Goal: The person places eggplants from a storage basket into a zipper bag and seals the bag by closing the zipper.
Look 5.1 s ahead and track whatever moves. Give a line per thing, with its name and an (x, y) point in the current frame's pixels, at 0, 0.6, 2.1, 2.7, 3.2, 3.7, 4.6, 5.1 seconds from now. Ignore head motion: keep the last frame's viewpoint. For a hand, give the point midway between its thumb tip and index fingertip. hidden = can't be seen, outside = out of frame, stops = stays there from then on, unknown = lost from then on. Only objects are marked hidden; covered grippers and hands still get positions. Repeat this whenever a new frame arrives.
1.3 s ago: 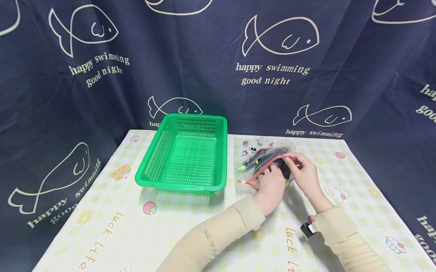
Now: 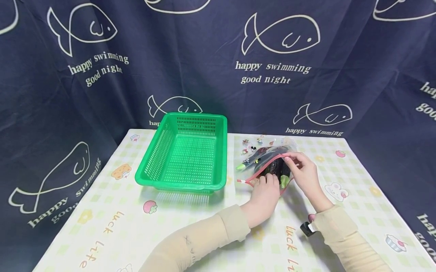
left hand: (279, 183) (273, 198) (281, 187) (284, 181) (284, 177) (284, 181) (252, 181) (250, 183)
right hand: (290, 157) (290, 158) (290, 158) (290, 157) (289, 157) (290, 157) (294, 159) (300, 166)

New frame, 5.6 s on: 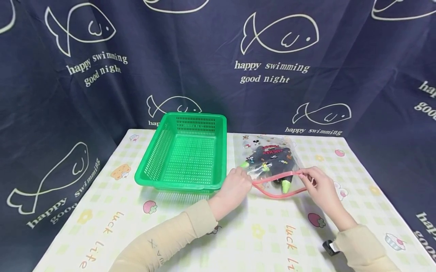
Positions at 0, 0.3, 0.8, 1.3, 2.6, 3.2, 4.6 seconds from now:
right hand: (303, 175) (303, 182) (302, 187) (281, 178) (250, 180) (254, 182) (261, 184)

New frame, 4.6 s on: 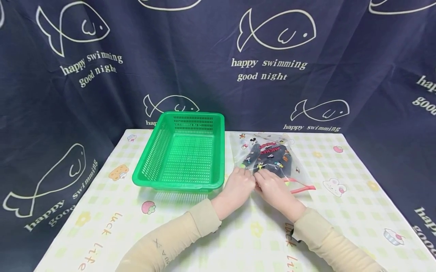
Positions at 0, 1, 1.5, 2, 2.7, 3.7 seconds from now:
right hand: (259, 183) (272, 188) (274, 186) (272, 187) (282, 188) (299, 190)

